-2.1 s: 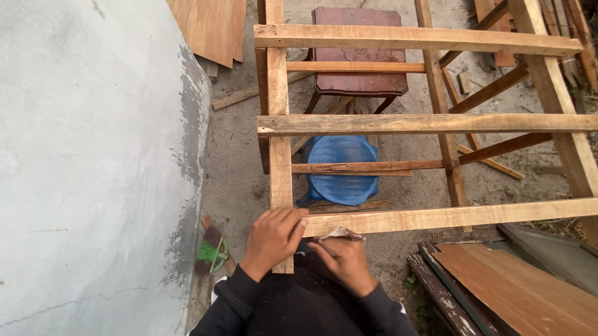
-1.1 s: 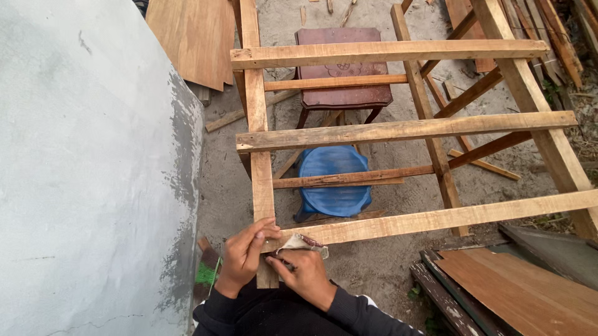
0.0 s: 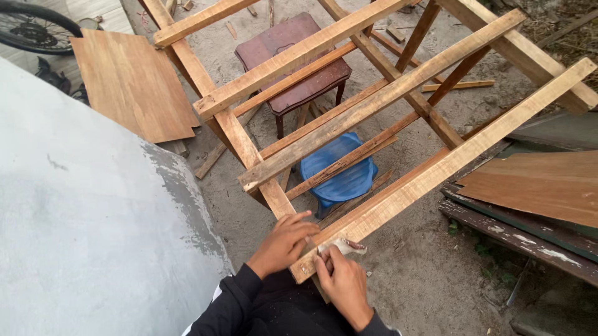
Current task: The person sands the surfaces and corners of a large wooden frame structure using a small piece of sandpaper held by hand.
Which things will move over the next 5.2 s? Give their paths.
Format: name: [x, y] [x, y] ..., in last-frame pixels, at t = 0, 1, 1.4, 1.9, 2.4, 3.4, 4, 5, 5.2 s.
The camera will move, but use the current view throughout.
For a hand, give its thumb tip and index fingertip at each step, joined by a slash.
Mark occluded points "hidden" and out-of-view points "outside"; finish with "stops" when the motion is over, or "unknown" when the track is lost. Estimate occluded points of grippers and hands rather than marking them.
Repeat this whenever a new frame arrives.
small piece of sandpaper: [342, 246] [341, 289] [325, 286] [305, 281] [286, 276] [264, 218] [282, 183] [261, 158] [275, 162]
left hand: [311, 238]/[318, 234] [293, 264]/[307, 263] [291, 247]/[299, 246] [278, 224]/[294, 223] [274, 219]/[293, 213] [263, 185]/[277, 181] [250, 110]/[266, 103] [238, 110]/[246, 105] [228, 105]/[233, 100]
right hand: [318, 259]/[325, 262] [340, 273]/[339, 279] [333, 272]/[332, 278] [318, 263]/[318, 269] [316, 254]/[313, 258] [281, 194]/[279, 203] [271, 165]/[273, 175] [257, 154]/[259, 161] [258, 150]/[260, 158]

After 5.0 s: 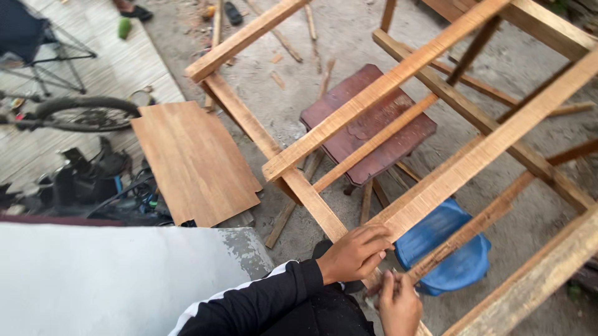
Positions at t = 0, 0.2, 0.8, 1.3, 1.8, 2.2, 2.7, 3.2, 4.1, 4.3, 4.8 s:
small piece of sandpaper: [392, 280] [415, 288] hidden hidden [381, 252] [392, 250] [383, 269] [374, 262] [355, 248] [346, 252] [353, 254]
left hand: [382, 257]/[390, 249] [370, 254]/[376, 248] [356, 219]/[361, 214] [338, 224]/[359, 208] [324, 211]/[332, 204] [321, 217]/[325, 215] [321, 220]/[324, 218] [323, 218]/[336, 206] [318, 191]/[331, 181] [319, 191]/[332, 182] [317, 186]/[329, 178]
right hand: [387, 276]/[389, 282] [387, 271]/[389, 277] [399, 268]/[395, 271] [393, 264]/[397, 270] [360, 242]/[362, 247] [369, 238]/[374, 247] [354, 250]/[358, 259] [359, 252]/[358, 259] [334, 215]/[334, 219] [330, 216]/[329, 222] [328, 217]/[326, 223]

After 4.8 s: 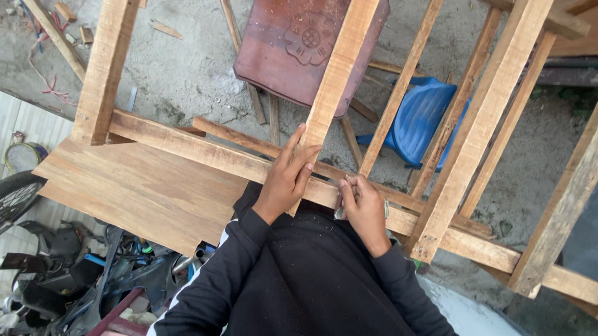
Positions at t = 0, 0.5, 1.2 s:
small piece of sandpaper: [381, 206] [348, 176] [318, 177]
left hand: [310, 163]/[318, 146] [285, 154]/[284, 146] [259, 160]/[261, 149]
right hand: [336, 183]/[337, 189] [327, 181]/[327, 184] [288, 165]/[293, 172]

